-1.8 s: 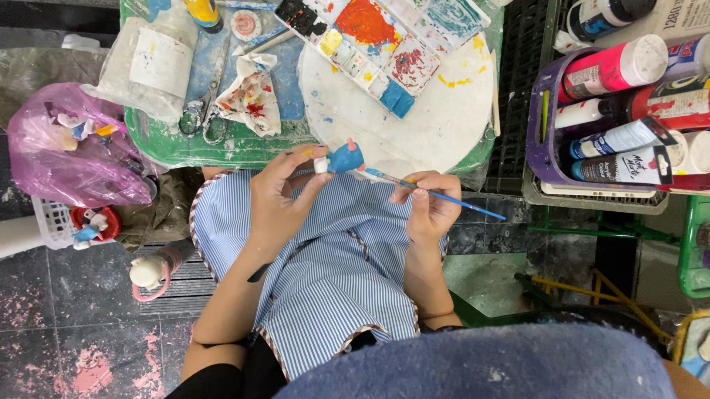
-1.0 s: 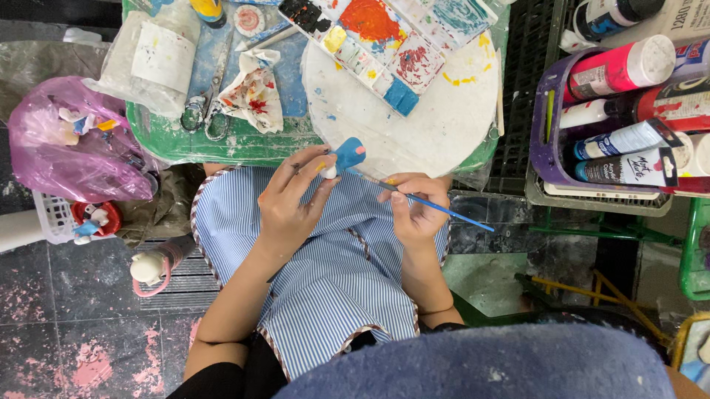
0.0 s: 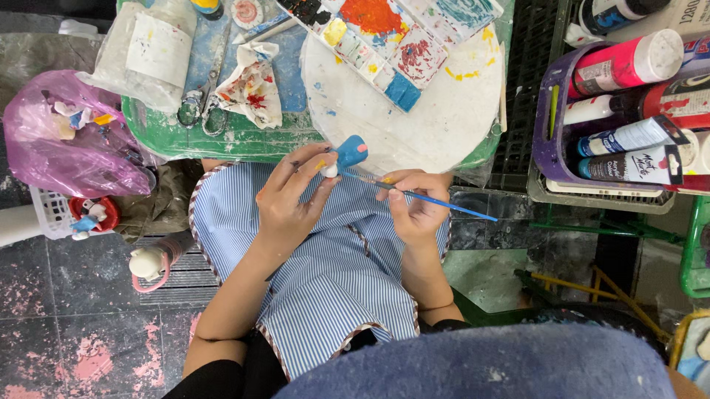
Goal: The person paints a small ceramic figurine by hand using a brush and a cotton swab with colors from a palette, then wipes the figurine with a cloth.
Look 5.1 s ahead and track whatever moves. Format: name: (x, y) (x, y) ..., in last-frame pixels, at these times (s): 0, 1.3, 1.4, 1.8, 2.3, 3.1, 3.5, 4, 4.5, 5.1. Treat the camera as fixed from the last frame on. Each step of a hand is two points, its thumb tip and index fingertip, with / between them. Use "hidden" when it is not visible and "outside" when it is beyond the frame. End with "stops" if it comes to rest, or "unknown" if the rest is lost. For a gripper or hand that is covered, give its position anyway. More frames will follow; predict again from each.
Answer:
small blue ceramic figurine with pink ears: (348, 153) (333, 144) (333, 144) (343, 153) (351, 158) (350, 158) (349, 154) (346, 149) stops
blue-handled paintbrush: (420, 196) (465, 184) (461, 181) (435, 190) (434, 192) (438, 189) (420, 208) (422, 204) (417, 208) (415, 212)
left hand: (336, 178)/(329, 153) (305, 153)/(316, 144) (306, 153)/(320, 146) (319, 164)/(336, 163) (330, 170)/(336, 174) (328, 169)/(334, 174) (327, 168)/(333, 173) (331, 167)/(338, 168) stops
right hand: (391, 190)/(404, 184) (458, 177)/(462, 170) (453, 177)/(455, 170) (419, 184)/(421, 181) (411, 184)/(416, 179) (419, 182)/(425, 176) (395, 196)/(411, 192) (397, 193)/(412, 189) (393, 192)/(409, 191) (393, 192)/(406, 194)

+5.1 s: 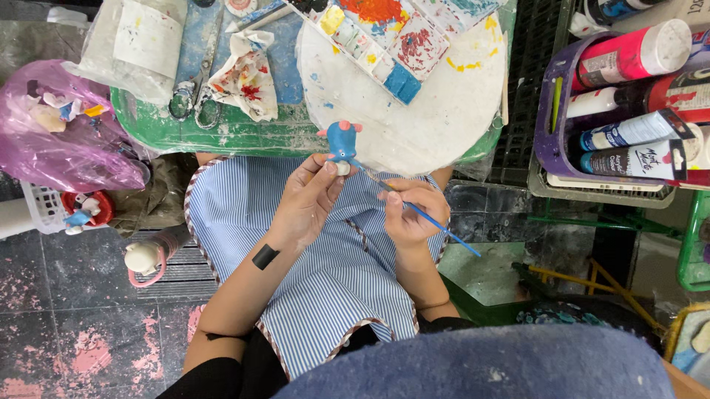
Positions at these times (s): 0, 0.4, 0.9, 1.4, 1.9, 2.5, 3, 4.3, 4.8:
small blue ceramic figurine with pink ears: (342, 144) (340, 144) (339, 143) (338, 143) (339, 143) (339, 143) (338, 143) (354, 167) (348, 96)
blue-handled paintbrush: (415, 208) (413, 208) (413, 209) (420, 199) (421, 196) (415, 200) (411, 211) (485, 196) (486, 180)
left hand: (330, 164)/(337, 160) (329, 164)/(334, 159) (327, 164)/(333, 160) (319, 159)/(333, 159) (321, 159)/(335, 158) (321, 160)/(333, 160) (321, 160)/(334, 158) (340, 173)/(327, 170) (366, 90)/(358, 42)
right hand: (393, 189)/(407, 191) (390, 187)/(403, 189) (390, 189)/(403, 190) (397, 187)/(415, 184) (397, 184)/(413, 181) (387, 185)/(402, 184) (379, 188)/(399, 192) (476, 182)/(485, 185) (478, 169)/(481, 171)

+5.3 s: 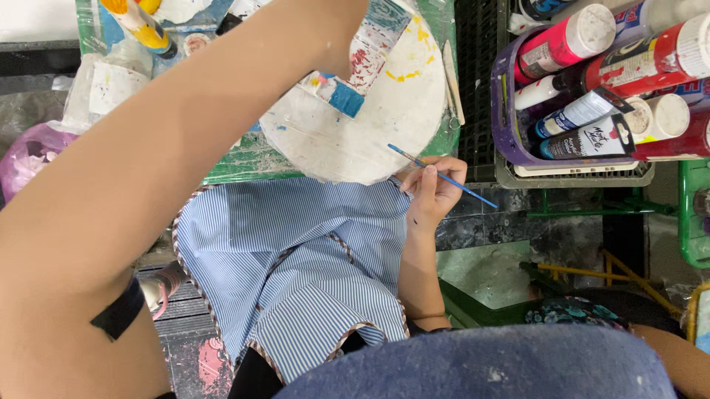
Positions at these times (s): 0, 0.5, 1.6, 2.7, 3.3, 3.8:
small blue ceramic figurine with pink ears: hidden hidden (363, 78) (264, 96) (210, 119) (271, 147)
blue-handled paintbrush: (443, 175) (442, 174) (440, 173) (406, 163) stops
left hand: (346, 67)/(334, 39) (381, 65)/(366, 45) (381, 57)/(355, 53) (253, 78)/(229, 75) (197, 112)/(185, 90) (256, 141)/(254, 118)
right hand: (432, 165)/(437, 167) (431, 164)/(436, 166) (429, 163)/(434, 165) (391, 154)/(399, 154) (399, 152)/(406, 152) (399, 157)/(402, 155)

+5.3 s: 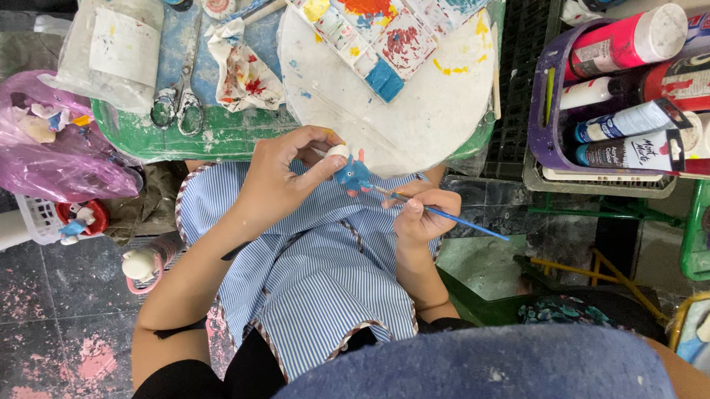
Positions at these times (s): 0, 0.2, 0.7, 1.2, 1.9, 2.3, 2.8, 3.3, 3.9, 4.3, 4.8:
small blue ceramic figurine with pink ears: (351, 172) (352, 172) (349, 171) (348, 169) (349, 168) (347, 165) (344, 165) (344, 167) (343, 167) (259, 132) (175, 129)
blue-handled paintbrush: (434, 211) (433, 211) (431, 211) (435, 205) (434, 201) (434, 198) (431, 204) (434, 199) (447, 181) (454, 170) (445, 167)
left hand: (341, 160)/(336, 142) (342, 162)/(338, 142) (342, 161)/(334, 141) (339, 160)/(332, 139) (342, 164)/(332, 138) (343, 165)/(332, 139) (346, 164)/(331, 138) (345, 168)/(332, 140) (342, 166)/(331, 141) (244, 121)/(237, 102) (140, 114)/(141, 103)
right hand: (412, 205)/(423, 193) (410, 205)/(421, 193) (405, 201)/(416, 193) (416, 197)/(425, 188) (408, 192)/(416, 184) (409, 187)/(417, 183) (404, 190)/(416, 186) (413, 190)/(421, 185) (436, 172)/(433, 168) (445, 158)/(443, 161) (437, 158)/(435, 160)

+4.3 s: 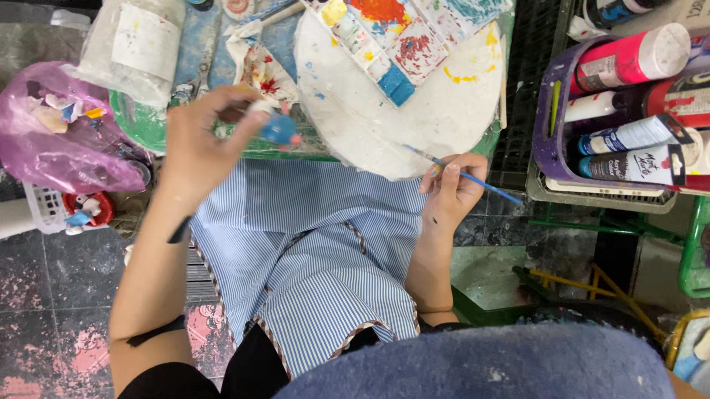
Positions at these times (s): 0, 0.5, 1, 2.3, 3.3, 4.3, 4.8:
small blue ceramic figurine with pink ears: (276, 127) (192, 121) (250, 143) (370, 142) (429, 58) (466, 107) (462, 108)
blue-handled paintbrush: (464, 174) (454, 171) (464, 166) (471, 173) (502, 184) (506, 190) (505, 190)
left hand: (263, 115)/(256, 96) (162, 104)/(163, 93) (221, 122)/(236, 113) (373, 140)/(373, 116) (440, 46)/(435, 23) (476, 106)/(470, 82) (472, 108)/(472, 80)
right hand: (456, 161)/(453, 165) (447, 162)/(445, 164) (467, 165)/(461, 158) (484, 170)/(469, 172) (514, 180)/(499, 181) (520, 188)/(503, 186) (518, 186)/(501, 189)

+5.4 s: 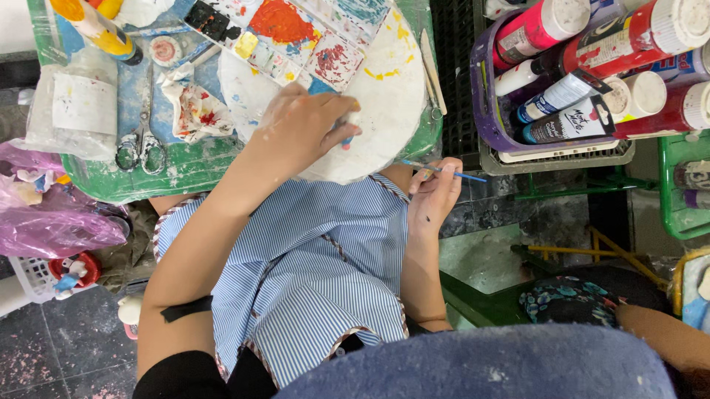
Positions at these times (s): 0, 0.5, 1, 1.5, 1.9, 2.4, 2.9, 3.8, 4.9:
blue-handled paintbrush: (444, 170) (429, 170) (429, 170) (455, 130) (398, 65) (384, 80) (384, 83) (283, 162) (259, 207)
paint-stained white cloth: (197, 109) (197, 109) (197, 109) (197, 109) (197, 109) (197, 109) (197, 109) (209, 144) (224, 210)
left hand: (358, 133)/(353, 108) (351, 139)/(346, 115) (364, 141)/(359, 113) (284, 138)/(276, 108) (267, 168)/(261, 152) (254, 155)/(248, 136) (210, 141)/(200, 126) (193, 163)/(178, 138) (206, 204)/(210, 188)
right hand: (453, 166)/(440, 170) (436, 163)/(426, 169) (438, 162)/(426, 168) (449, 123)/(449, 122) (390, 60)/(393, 61) (415, 93)/(418, 80) (402, 112)/(413, 96) (289, 188)/(290, 179) (269, 214)/(267, 213)

